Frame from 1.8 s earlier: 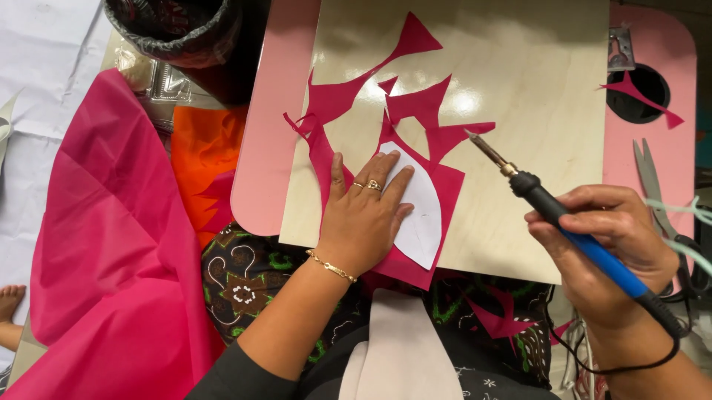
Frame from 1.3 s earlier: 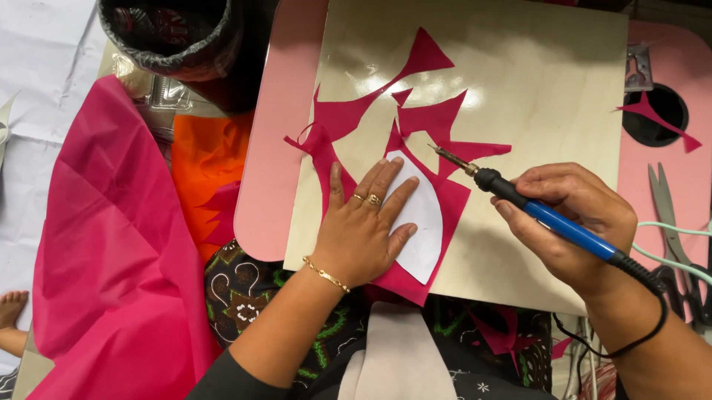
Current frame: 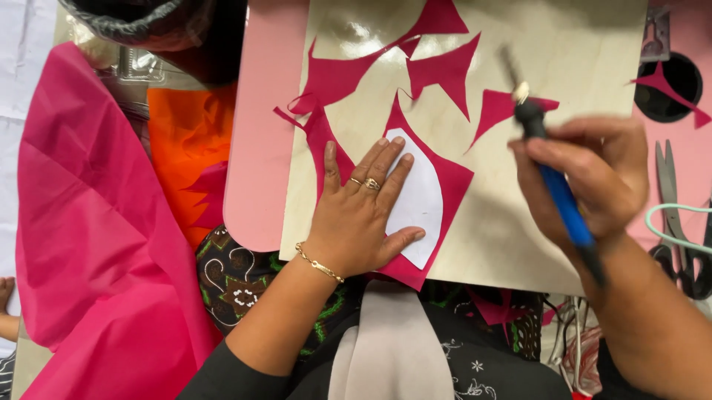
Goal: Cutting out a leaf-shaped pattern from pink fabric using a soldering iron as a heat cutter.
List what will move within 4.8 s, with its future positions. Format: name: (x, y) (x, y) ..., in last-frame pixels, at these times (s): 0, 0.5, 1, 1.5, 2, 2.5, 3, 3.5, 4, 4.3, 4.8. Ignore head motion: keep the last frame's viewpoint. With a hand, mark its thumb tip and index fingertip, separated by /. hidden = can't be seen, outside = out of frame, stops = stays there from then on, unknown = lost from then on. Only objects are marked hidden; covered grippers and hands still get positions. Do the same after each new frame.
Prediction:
blue and black soldering iron: (547, 167) (512, 179) (531, 185) (505, 189) (499, 159) (489, 101) (489, 80) (487, 79) (489, 78) (491, 79) (496, 78)
left hand: (425, 231)/(411, 153) (424, 238)/(408, 147) (404, 240)/(405, 149) (411, 240)/(406, 147) stops
right hand: (516, 140)/(535, 146) (480, 172)/(499, 165) (499, 176)/(521, 170) (474, 182)/(491, 173) (470, 156)/(485, 147) (460, 105)/(473, 103) (463, 86)/(469, 87) (463, 85)/(470, 85) (464, 85)/(471, 85) (464, 86)/(473, 85) (470, 85)/(478, 84)

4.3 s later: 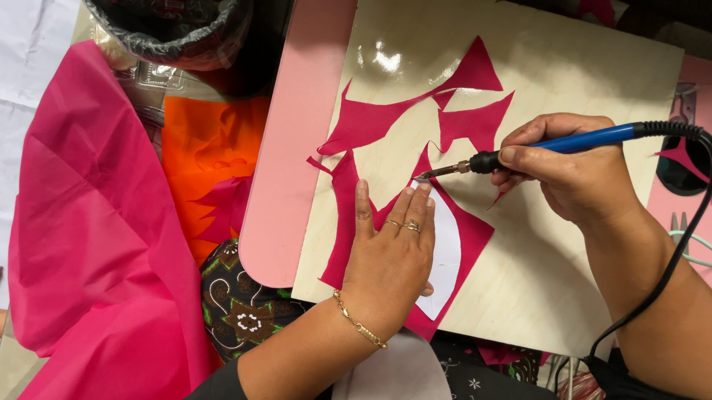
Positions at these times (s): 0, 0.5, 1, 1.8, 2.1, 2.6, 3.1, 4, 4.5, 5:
blue and black soldering iron: (530, 151) (535, 150) (539, 150) (556, 150) (563, 152) (557, 160) (480, 133) (501, 127) (531, 263) (519, 259)
star-like pink fabric scrap: (473, 123) (473, 123) (473, 123) (473, 123) (473, 123) (473, 123) (473, 123) (489, 101) (515, 97) (515, 97)
small pink fabric tip scrap: hidden hidden hidden hidden hidden (433, 171) (431, 168) (465, 148) (463, 163) (463, 163)
right hand: (502, 153)/(510, 154) (507, 152)/(515, 153) (511, 153)/(521, 153) (528, 152)/(537, 154) (535, 156)/(542, 154) (500, 158)/(528, 154) (448, 138)/(468, 127) (461, 134)/(489, 119) (501, 251)/(526, 245) (495, 246)/(504, 237)

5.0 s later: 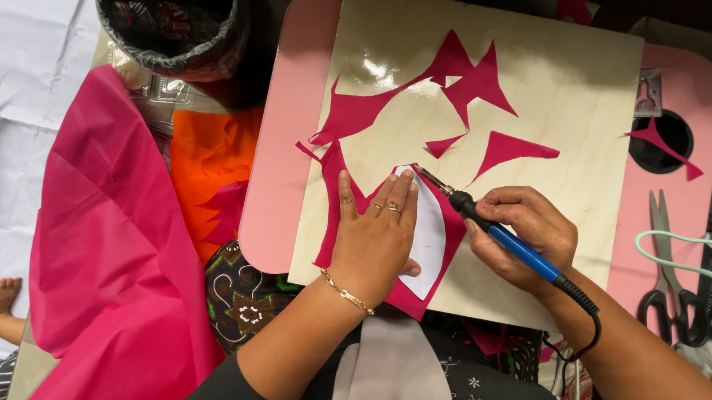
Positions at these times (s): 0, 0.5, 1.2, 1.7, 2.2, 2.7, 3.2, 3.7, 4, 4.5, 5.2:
blue and black soldering iron: (491, 227) (487, 225) (490, 228) (497, 236) (502, 242) (507, 249) (513, 257) (516, 264) (518, 266) (518, 273) (524, 288)
left hand: (414, 272)/(413, 187) (415, 272)/(412, 187) (414, 270)/(413, 186) (414, 272)/(413, 187) (414, 271)/(412, 188) (414, 269)/(415, 185) (413, 270)/(414, 185) (416, 271)/(430, 198) (416, 271)/(433, 200) stops
right hand: (469, 217)/(476, 208) (468, 216)/(473, 207) (470, 219)/(477, 212) (476, 225)/(483, 220) (480, 229)/(488, 226) (486, 239)/(497, 233) (489, 246)/(501, 239) (491, 251)/(508, 246) (492, 253)/(508, 248) (495, 262)/(510, 255) (499, 277)/(517, 269)

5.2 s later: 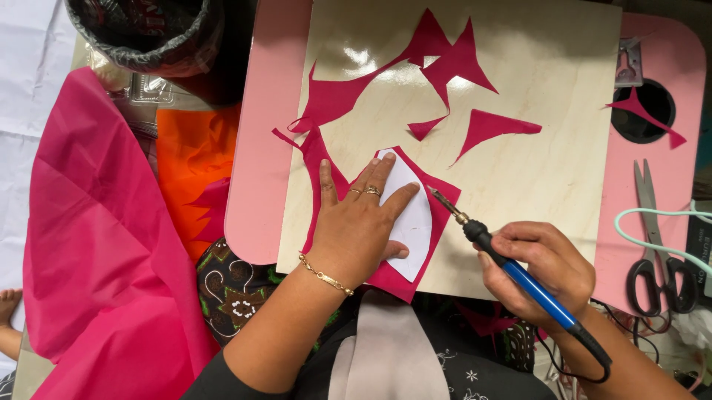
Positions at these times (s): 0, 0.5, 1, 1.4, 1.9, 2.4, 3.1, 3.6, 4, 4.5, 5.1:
blue and black soldering iron: (504, 262) (533, 270) (500, 244) (491, 238) (490, 238) (492, 242) (498, 256) (501, 267) (500, 277) (501, 273) (493, 259)
white leaf-shaped paper template: (399, 214) (402, 214) (404, 199) stops
pink fabric piece with a thin tail: (386, 226) (388, 226) (391, 212) stops
left hand: (401, 256)/(412, 187) (417, 267)/(419, 183) (423, 225)/(414, 162) (422, 223)/(415, 162) (422, 224)/(415, 162) (422, 226)/(414, 164) (423, 227)/(423, 172) (422, 227)/(422, 172) (423, 227)/(428, 180) stops
right hand: (480, 253)/(496, 244) (509, 258)/(528, 254) (475, 233)/(492, 224) (470, 226)/(484, 220) (468, 227)/(482, 220) (473, 232)/(484, 224) (476, 245)/(490, 238) (478, 254)/(492, 247) (479, 265)/(493, 257) (479, 260)/(494, 254) (472, 246)/(486, 241)

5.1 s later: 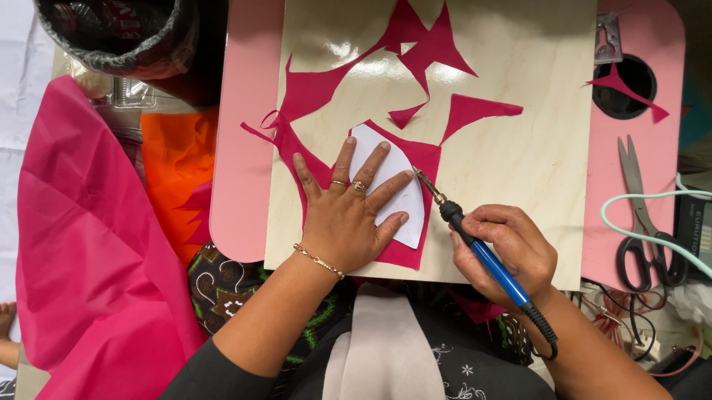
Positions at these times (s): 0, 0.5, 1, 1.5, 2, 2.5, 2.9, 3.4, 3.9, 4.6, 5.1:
blue and black soldering iron: (475, 242) (478, 258) (479, 269) (477, 282) (496, 257) (490, 249) (486, 249) (488, 260) (490, 266) (490, 273) (490, 277)
left hand: (408, 217)/(413, 169) (408, 218)/(411, 171) (413, 226)/(411, 172) (413, 227)/(412, 172) (420, 205)/(406, 154) (418, 205)/(407, 155) (419, 205)/(405, 156) (420, 205)/(407, 154) (420, 205)/(416, 168) stops
right hand: (454, 231)/(468, 224) (458, 244)/(471, 238) (459, 257)/(473, 249) (457, 266)/(471, 262) (476, 244)/(492, 240) (468, 237)/(481, 231) (464, 237)/(479, 231) (466, 246)/(482, 239) (467, 252)/(483, 246) (467, 258)/(483, 254) (468, 263)/(482, 259)

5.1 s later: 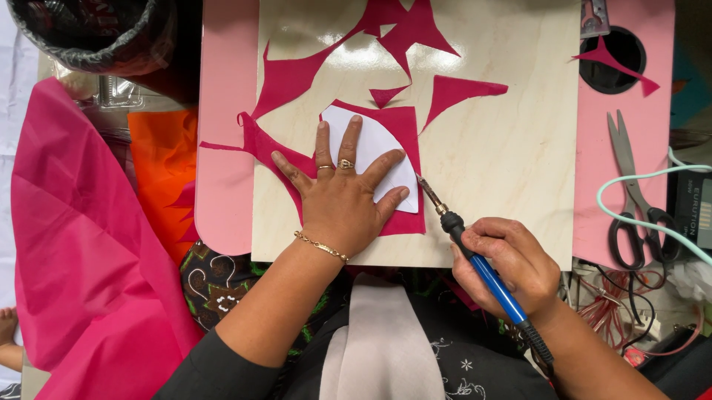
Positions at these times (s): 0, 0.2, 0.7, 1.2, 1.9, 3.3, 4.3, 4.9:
blue and black soldering iron: (476, 258) (476, 260) (476, 268) (490, 272) (484, 259) (482, 268) (483, 274) (486, 278)
left hand: (406, 190)/(401, 152) (406, 190)/(400, 151) (407, 190)/(401, 151) (411, 194)/(408, 164) (410, 188)/(408, 168) (411, 187)/(407, 166) (410, 184)/(404, 166) (409, 181)/(403, 161)
right hand: (454, 245)/(468, 240) (456, 246)/(470, 242) (458, 254)/(472, 249) (467, 255)/(483, 250) (465, 245)/(479, 240) (462, 253)/(476, 249) (464, 258)/(479, 257) (466, 262)/(481, 259)

